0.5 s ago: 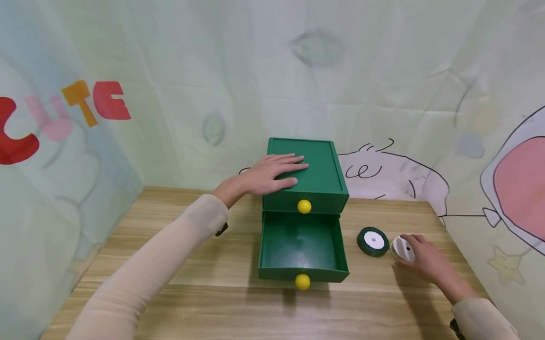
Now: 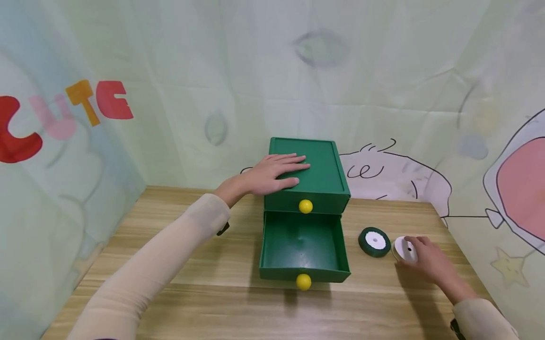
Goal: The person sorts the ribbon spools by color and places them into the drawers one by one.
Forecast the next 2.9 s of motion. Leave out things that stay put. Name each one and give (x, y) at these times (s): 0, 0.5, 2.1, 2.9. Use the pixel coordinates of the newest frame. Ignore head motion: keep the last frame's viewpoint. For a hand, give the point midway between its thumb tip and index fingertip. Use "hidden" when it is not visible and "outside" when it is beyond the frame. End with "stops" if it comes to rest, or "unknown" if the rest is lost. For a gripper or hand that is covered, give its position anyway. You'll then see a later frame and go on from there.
white ribbon spool: (406, 249) (406, 249) (391, 234) (377, 233)
right hand: (389, 248) (392, 245) (372, 232) (359, 230)

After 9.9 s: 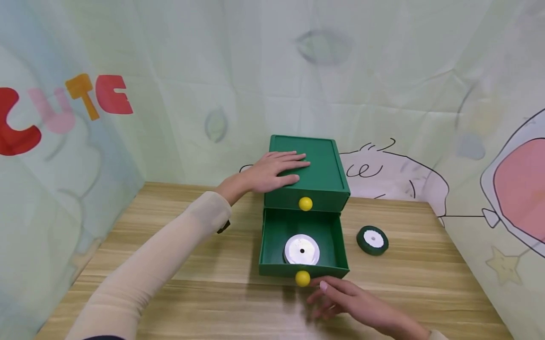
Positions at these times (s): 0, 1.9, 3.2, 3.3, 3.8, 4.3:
white ribbon spool: (301, 250) (302, 236) (302, 216) (302, 215) hidden hidden
green drawer with yellow knob: (303, 267) (304, 250) (303, 225) (303, 224) (302, 219) (302, 216)
right hand: (304, 282) (287, 261) (287, 235) (286, 235) (287, 229) (286, 225)

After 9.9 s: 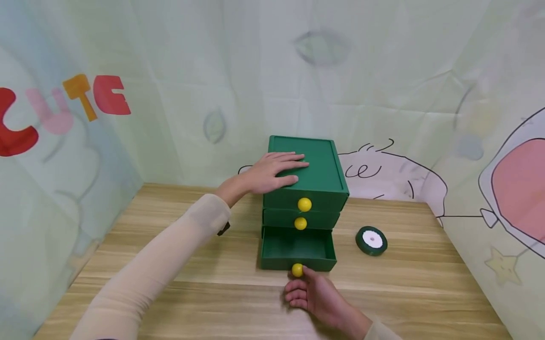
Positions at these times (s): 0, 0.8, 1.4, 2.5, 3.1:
right hand: (284, 269) (285, 283) (286, 286) (334, 280) (358, 258)

